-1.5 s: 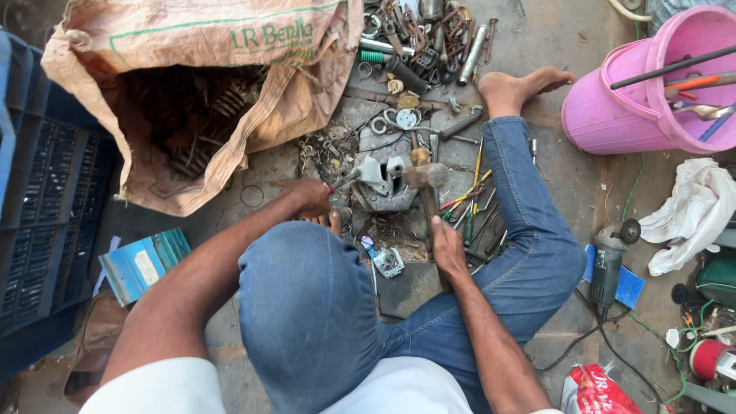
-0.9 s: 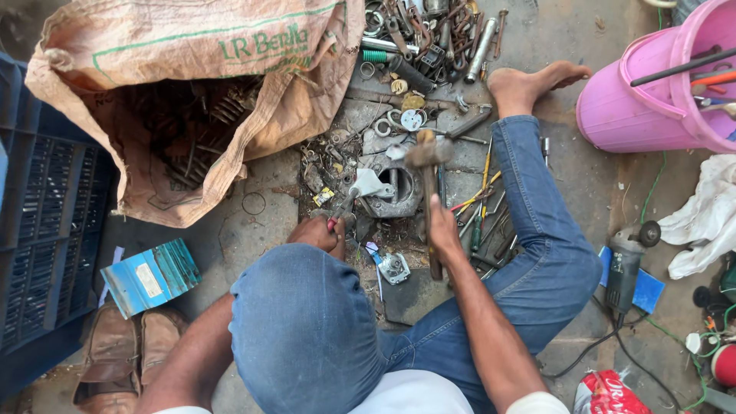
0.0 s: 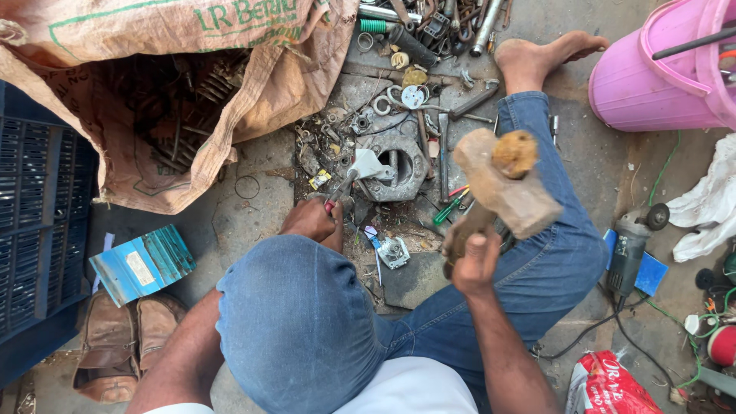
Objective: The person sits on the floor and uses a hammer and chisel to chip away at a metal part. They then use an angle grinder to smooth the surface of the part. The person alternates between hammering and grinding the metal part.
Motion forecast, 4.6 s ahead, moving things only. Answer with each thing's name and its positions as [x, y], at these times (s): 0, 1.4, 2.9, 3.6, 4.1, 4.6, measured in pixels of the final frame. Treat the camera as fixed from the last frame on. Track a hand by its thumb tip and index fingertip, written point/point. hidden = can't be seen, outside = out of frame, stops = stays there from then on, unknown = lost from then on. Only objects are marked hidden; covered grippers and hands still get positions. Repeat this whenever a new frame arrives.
wooden-handled hammer: [489, 205] [527, 175] [650, 202] [663, 199] [467, 171] [466, 177]
pliers with pink and red handles: [338, 194] [331, 188] [335, 186] [330, 189] [324, 191] [315, 201]
large silver cast metal part: [369, 166] [365, 161] [366, 159] [359, 160] [350, 159] [334, 161]
left hand: [329, 216]/[324, 221] [319, 207]/[312, 208] [327, 208]/[316, 209] [332, 206]/[316, 216] [332, 221]/[319, 218] [328, 225]/[318, 226]
right hand: [479, 244]/[455, 231] [512, 227]/[484, 215] [520, 202]/[485, 194] [563, 210]/[529, 183] [466, 202]/[451, 222] [454, 201]/[462, 208]

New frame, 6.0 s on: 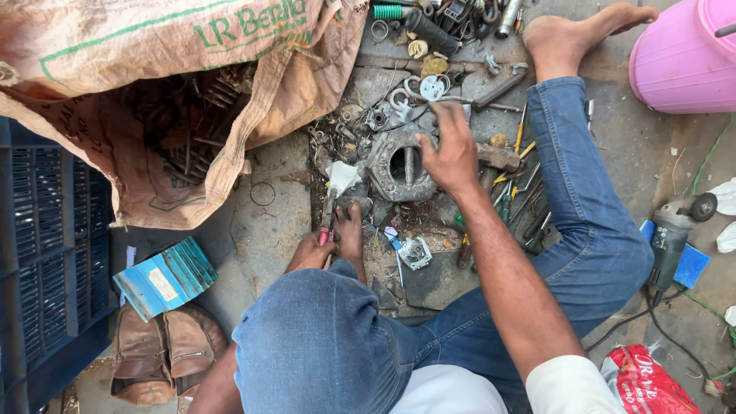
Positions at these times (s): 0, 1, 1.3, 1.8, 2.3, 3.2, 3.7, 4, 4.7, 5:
pliers with pink and red handles: [328, 219] [357, 235] [367, 235] [375, 235] [372, 229] [390, 194] [498, 264] [459, 258] [455, 255] [454, 261]
large silver cast metal part: [343, 177] [409, 201] [421, 202] [428, 196] [426, 189] [722, 341] outside outside outside outside
left hand: [335, 247]/[332, 247] [355, 265]/[358, 253] [364, 265]/[361, 241] [369, 266]/[365, 224] [366, 259]/[365, 219] [384, 223]/[396, 210] [455, 290]/[472, 262] [428, 280]/[447, 250] [426, 280]/[444, 249] [426, 286]/[446, 258]
right hand: [420, 137]/[432, 104] [398, 223]/[405, 185] [401, 214]/[415, 187] [409, 205]/[427, 187] [417, 202]/[424, 178] [633, 321]/[664, 300] outside outside outside outside

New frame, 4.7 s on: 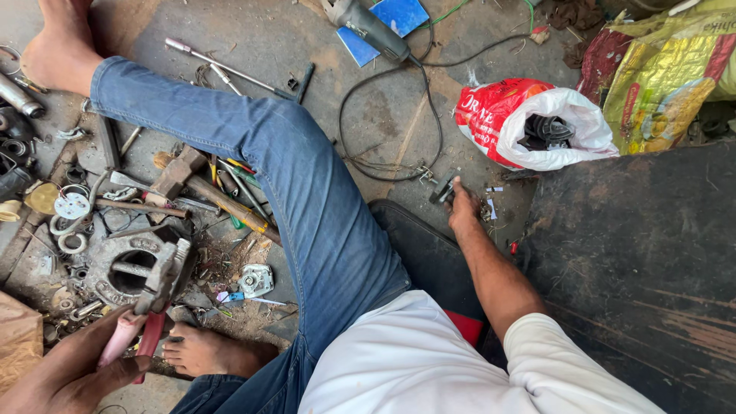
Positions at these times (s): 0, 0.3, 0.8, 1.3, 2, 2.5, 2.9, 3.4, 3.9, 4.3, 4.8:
pliers with pink and red handles: [147, 308] [150, 314] [147, 311] [146, 311] [148, 311] [151, 306] [138, 307] [51, 279] outside outside [139, 372]
large silver cast metal part: [449, 190] [451, 190] [443, 201] [458, 186] [449, 184] [444, 185] [551, 119] [554, 128] hidden hidden hidden
left hand: [141, 362]/[139, 317] [146, 365]/[151, 316] [142, 362]/[149, 322] [139, 360]/[148, 328] [145, 361]/[148, 328] [146, 354]/[144, 311] [135, 353]/[135, 309] [77, 334]/[81, 303] [31, 329]/[13, 342] outside [164, 372]/[162, 369]
right hand: [456, 173]/[453, 179] [454, 180]/[458, 182] [449, 182]/[443, 191] [458, 178]/[461, 181] [442, 190]/[455, 183] [434, 191]/[447, 190] [543, 139]/[542, 146] [287, 199]/[284, 182] [232, 294]/[225, 273] [183, 271]/[169, 255] outside

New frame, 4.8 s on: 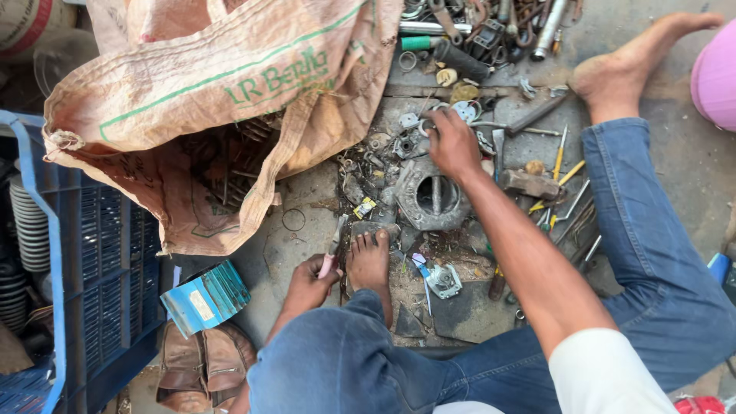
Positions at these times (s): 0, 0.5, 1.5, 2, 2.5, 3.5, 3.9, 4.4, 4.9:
pliers with pink and red handles: [331, 251] [349, 268] [354, 274] [357, 277] [362, 267] [362, 273] [359, 272] [354, 271] [295, 290]
small silver metal fragment: [408, 120] [422, 154] [452, 232] [427, 231] [400, 230] [396, 246] [394, 247] [374, 257] [313, 243]
left hand: [338, 274]/[336, 267] [355, 286]/[353, 276] [378, 279]/[381, 268] [366, 297]/[367, 276] [366, 293]/[365, 275] [367, 297]/[364, 283] [367, 300]/[360, 287] [360, 300]/[352, 291] [309, 297]/[307, 293]
right hand: [430, 130]/[425, 115] [403, 138]/[416, 109] [438, 246]/[450, 229] [435, 231]/[437, 242] [393, 248]/[402, 222] [391, 254]/[398, 235] [390, 253]/[394, 230] [371, 269]/[375, 250] [315, 250]/[316, 236]

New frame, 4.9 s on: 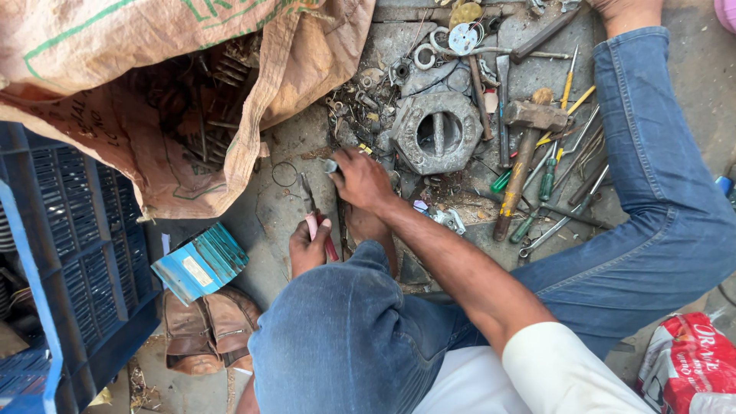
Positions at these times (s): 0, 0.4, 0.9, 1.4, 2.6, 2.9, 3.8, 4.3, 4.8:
wooden-handled hammer: [528, 146] [528, 146] [528, 146] [528, 146] [528, 146] [528, 146] [549, 153] [567, 162] [586, 166]
pliers with pink and red handles: [313, 215] [312, 213] [342, 197] [359, 194] [384, 177] [378, 179] stops
small silver metal fragment: [330, 167] [317, 152] [359, 160] [379, 160] [415, 149] [405, 149] [390, 155] stops
flat steel chisel: [504, 107] [504, 107] [504, 107] [504, 107] [504, 107] [524, 112] [514, 121] stops
left hand: [328, 222]/[325, 219] [328, 222]/[325, 221] [355, 215]/[350, 203] [374, 219]/[350, 196] [393, 200]/[383, 182] [392, 204]/[379, 181] [387, 210]/[378, 196] stops
right hand: [334, 174]/[335, 159] [318, 161]/[317, 144] [368, 169]/[361, 147] [389, 168]/[386, 150] [435, 172]/[446, 142] [512, 159]/[537, 147] [530, 169]/[550, 174] [550, 181]/[575, 186] [553, 175]/[585, 177]

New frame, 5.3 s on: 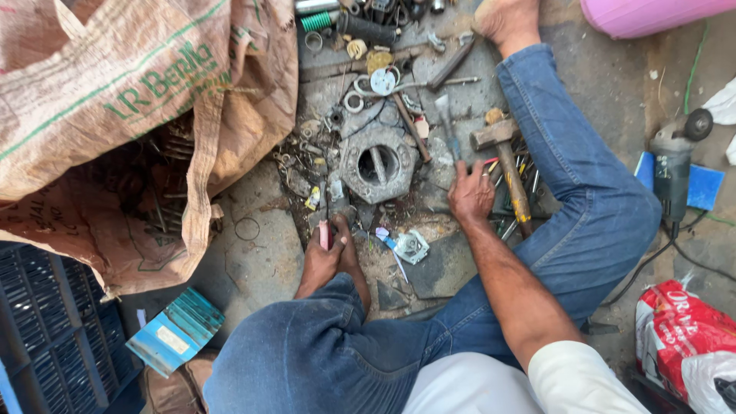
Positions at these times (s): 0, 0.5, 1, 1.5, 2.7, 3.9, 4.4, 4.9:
pliers with pink and red handles: [324, 220] [299, 212] [19, 149] hidden [43, 167] hidden hidden [261, 10]
small silver metal fragment: [335, 186] [313, 178] hidden hidden hidden hidden hidden hidden
flat steel chisel: [450, 130] [460, 129] [474, 135] [465, 131] stops
square silver metal housing: [411, 246] [411, 246] [411, 246] [411, 246] [398, 192] hidden hidden hidden
left hand: [344, 239]/[333, 228] [320, 234]/[308, 222] [85, 205]/[27, 197] [281, 133]/[273, 128] [132, 129]/[112, 165] unknown
right hand: [458, 177]/[460, 161] [456, 172]/[470, 158] [444, 181]/[455, 158] [429, 222]/[417, 213] [397, 186]/[400, 178] outside unknown

